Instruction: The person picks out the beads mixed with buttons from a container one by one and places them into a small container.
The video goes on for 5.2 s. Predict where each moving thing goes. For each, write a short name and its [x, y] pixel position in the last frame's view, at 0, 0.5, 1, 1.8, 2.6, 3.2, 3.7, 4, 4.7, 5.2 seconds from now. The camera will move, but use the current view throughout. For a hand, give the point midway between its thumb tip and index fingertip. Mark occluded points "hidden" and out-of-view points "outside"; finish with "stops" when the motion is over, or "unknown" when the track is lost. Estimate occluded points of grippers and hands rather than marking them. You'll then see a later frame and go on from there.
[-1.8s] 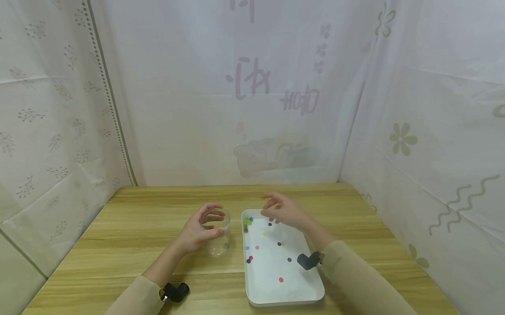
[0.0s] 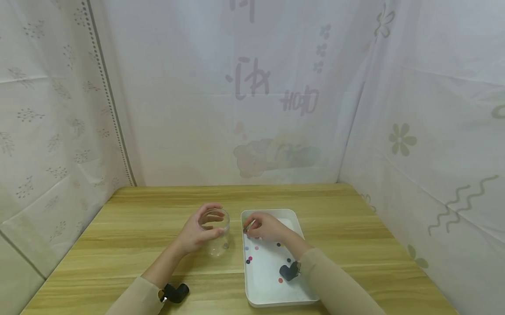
small reddish-brown bead: [245, 231] [245, 231] [245, 232] [245, 232] [245, 232] [245, 231] [245, 227] [245, 226] [247, 216] [248, 210]
right hand: [255, 232] [256, 232] [255, 234] [253, 236] [253, 236] [254, 235] [255, 231] [255, 228] [255, 219] [256, 213]

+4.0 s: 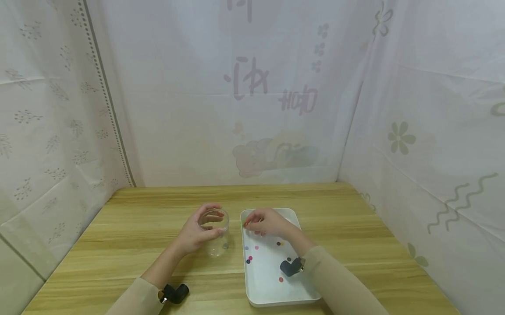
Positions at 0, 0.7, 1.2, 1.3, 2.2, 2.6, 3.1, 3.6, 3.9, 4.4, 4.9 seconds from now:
small reddish-brown bead: [245, 226] [246, 215] [247, 209] [247, 207] [248, 200] [246, 199] [240, 198] [234, 198] [229, 199] [222, 202] [216, 206]
right hand: [255, 227] [254, 218] [256, 212] [256, 211] [257, 203] [255, 202] [249, 200] [242, 200] [238, 202] [231, 206] [226, 209]

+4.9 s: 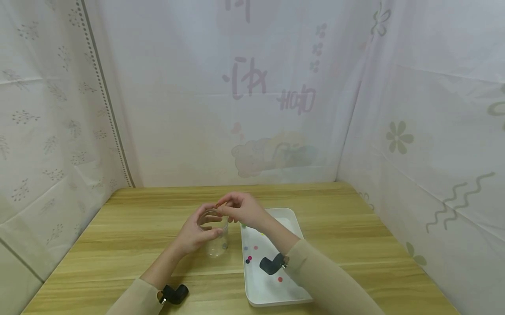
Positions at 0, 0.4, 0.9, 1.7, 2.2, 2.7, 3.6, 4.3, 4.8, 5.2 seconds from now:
right hand: [225, 210] [224, 210] [221, 211] [224, 205] [230, 201] [241, 197] [259, 197] [263, 200] [259, 204] [256, 206]

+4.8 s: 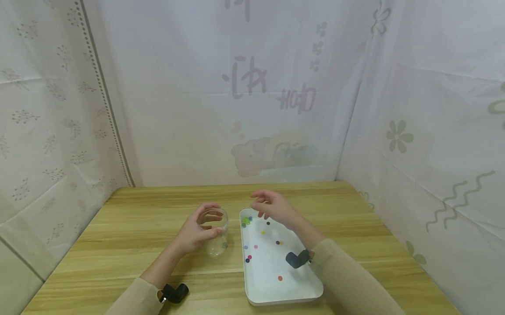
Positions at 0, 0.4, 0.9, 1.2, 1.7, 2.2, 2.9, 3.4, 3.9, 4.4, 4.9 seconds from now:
small yellow bead: [248, 222] [248, 222] [248, 222] [248, 222] [248, 222] [248, 222] [248, 221] [248, 221] [248, 218] [250, 211] [255, 207]
right hand: [259, 202] [256, 204] [255, 216] [256, 221] [256, 223] [256, 224] [256, 226] [257, 225] [257, 222] [260, 214] [263, 210]

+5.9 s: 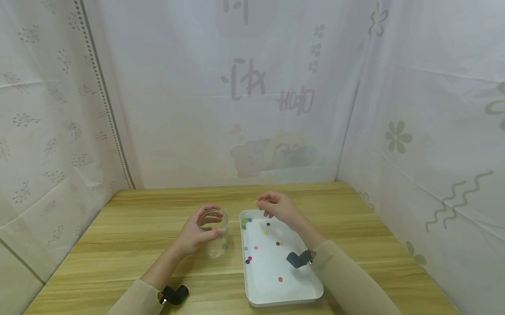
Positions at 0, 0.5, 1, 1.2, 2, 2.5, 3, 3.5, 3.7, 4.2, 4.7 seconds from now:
small yellow bead: [256, 202] [253, 200] [249, 202] [247, 202] [239, 202] [233, 203] [228, 204] [223, 206] [219, 207] [214, 206] [212, 207]
right hand: [265, 204] [262, 202] [258, 204] [255, 204] [247, 205] [243, 205] [237, 206] [233, 207] [229, 210] [224, 210] [221, 210]

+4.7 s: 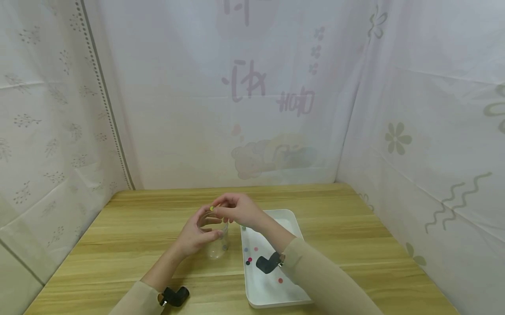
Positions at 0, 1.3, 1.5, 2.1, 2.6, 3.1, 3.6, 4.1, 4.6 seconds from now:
right hand: [221, 211] [240, 199] [245, 199] [256, 201] [261, 203] [256, 210] [254, 220] [254, 225] [253, 227]

